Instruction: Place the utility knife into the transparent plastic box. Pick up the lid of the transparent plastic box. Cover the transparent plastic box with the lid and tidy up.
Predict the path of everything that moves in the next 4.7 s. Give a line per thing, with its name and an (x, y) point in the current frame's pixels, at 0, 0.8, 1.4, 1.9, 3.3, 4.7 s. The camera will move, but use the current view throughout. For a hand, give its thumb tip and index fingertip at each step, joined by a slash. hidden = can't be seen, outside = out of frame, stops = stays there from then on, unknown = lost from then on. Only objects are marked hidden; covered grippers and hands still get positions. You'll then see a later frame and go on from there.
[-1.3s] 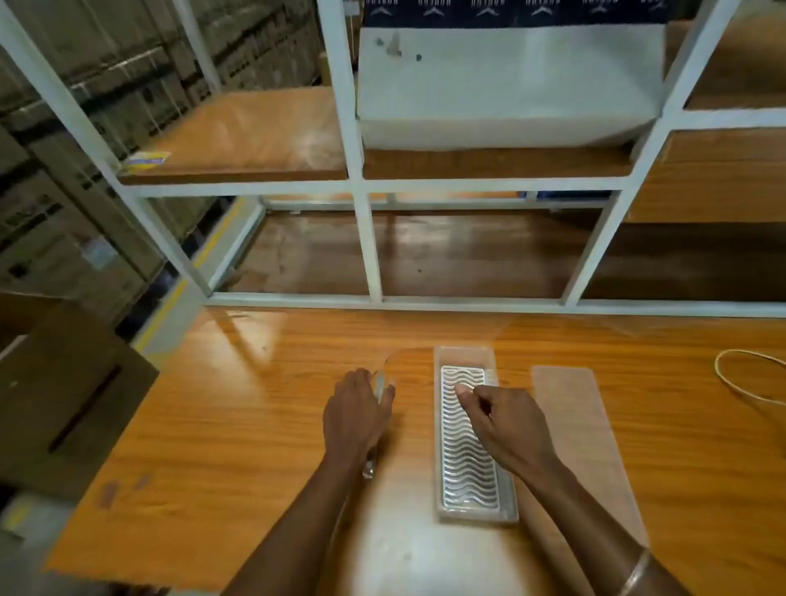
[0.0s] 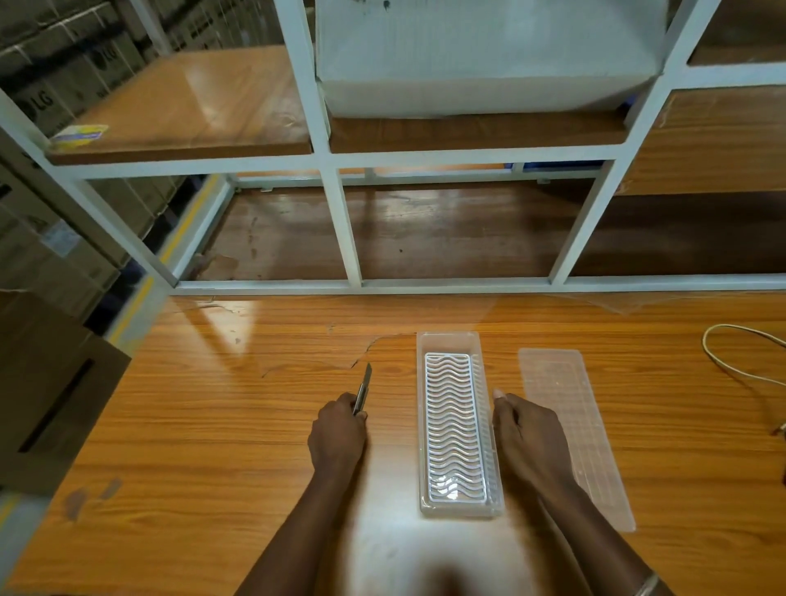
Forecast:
utility knife: (360, 401) (362, 414) (430, 413) (459, 414) (453, 419) (453, 419)
transparent plastic lid: (575, 433) (575, 433) (575, 433) (575, 433) (498, 417) (457, 420)
left hand: (361, 412)/(354, 400) (360, 425)/(362, 405) (428, 399)/(431, 381) (449, 407)/(454, 395) (411, 391)/(414, 382) (441, 487)/(414, 479)
right hand: (499, 395)/(501, 431) (504, 390)/(502, 423) (516, 382)/(513, 418) (547, 390)/(548, 425) (458, 405)/(510, 360) (478, 404)/(485, 404)

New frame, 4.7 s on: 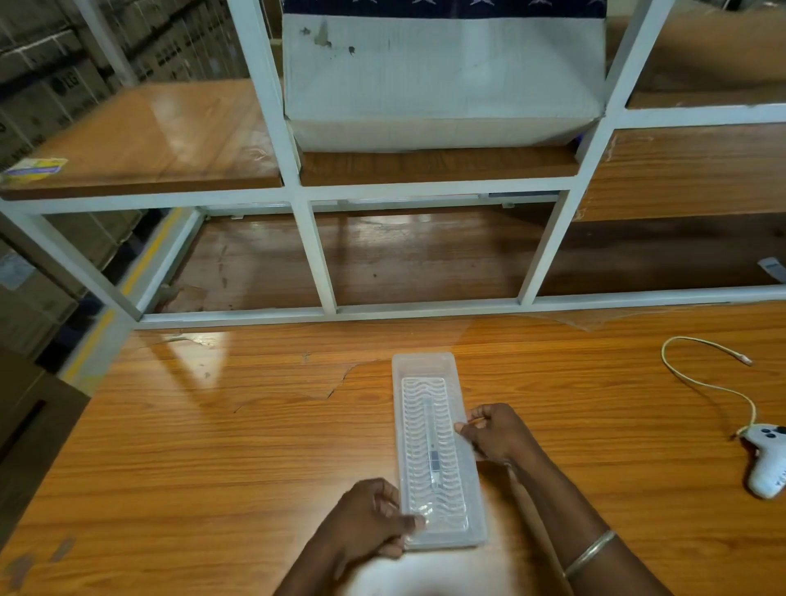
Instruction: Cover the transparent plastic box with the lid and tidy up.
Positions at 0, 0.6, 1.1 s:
left hand: (422, 518)/(396, 512) (421, 543)/(399, 517) (442, 485)/(422, 374)
right hand: (456, 428)/(464, 427) (455, 430)/(462, 426) (453, 428)/(466, 392)

